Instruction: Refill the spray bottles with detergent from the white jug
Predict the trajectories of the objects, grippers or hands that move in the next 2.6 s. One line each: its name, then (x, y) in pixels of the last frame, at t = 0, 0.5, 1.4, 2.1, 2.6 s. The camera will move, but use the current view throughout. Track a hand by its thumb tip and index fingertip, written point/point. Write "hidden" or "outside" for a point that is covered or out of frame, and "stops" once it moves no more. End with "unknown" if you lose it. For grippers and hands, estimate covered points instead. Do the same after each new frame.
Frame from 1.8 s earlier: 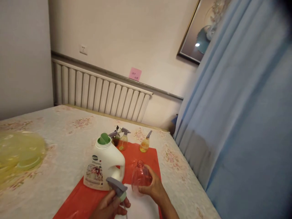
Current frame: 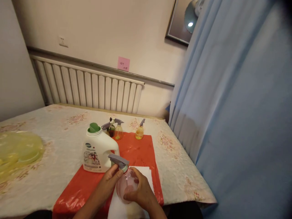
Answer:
grey spray head with green collar: (120, 161) (121, 162) (127, 157) (129, 158) (130, 160)
left hand: (124, 168)/(127, 164) (124, 168)/(129, 164) (128, 166)/(130, 162) (129, 164)/(129, 158) (131, 165)/(132, 159)

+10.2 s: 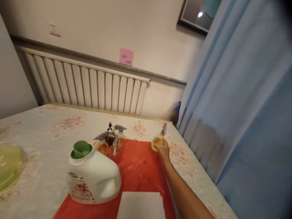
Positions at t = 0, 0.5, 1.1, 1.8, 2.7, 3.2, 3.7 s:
clear yellow spray bottle body: (158, 144) (143, 218) outside outside outside outside outside
grey spray head with peach collar: (164, 129) (154, 180) outside outside outside outside outside

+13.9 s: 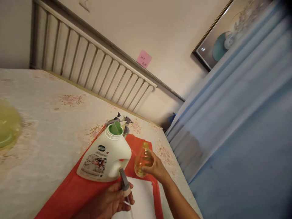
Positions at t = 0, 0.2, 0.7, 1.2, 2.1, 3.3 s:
clear yellow spray bottle body: (143, 161) (144, 168) (140, 166) (137, 167) (144, 182) (145, 197)
grey spray head with peach collar: (125, 182) (125, 182) (126, 182) (125, 187) (141, 157) (149, 172)
left hand: (129, 189)/(132, 187) (130, 190)/(132, 188) (130, 189)/(132, 188) (130, 193)/(133, 192) (152, 166)/(148, 154) (156, 183)/(155, 178)
right hand: (141, 168)/(143, 149) (141, 175)/(146, 157) (136, 172)/(143, 157) (134, 173)/(141, 157) (144, 193)/(147, 167) (141, 215)/(145, 180)

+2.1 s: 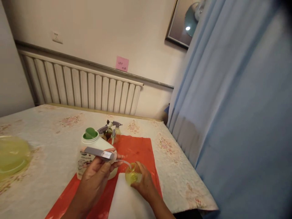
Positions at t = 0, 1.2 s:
clear yellow spray bottle body: (134, 175) (127, 186)
grey spray head with peach collar: (100, 153) (120, 164)
left hand: (110, 158)/(112, 150) (125, 172)/(129, 168)
right hand: (134, 184)/(136, 162) (124, 201)/(127, 173)

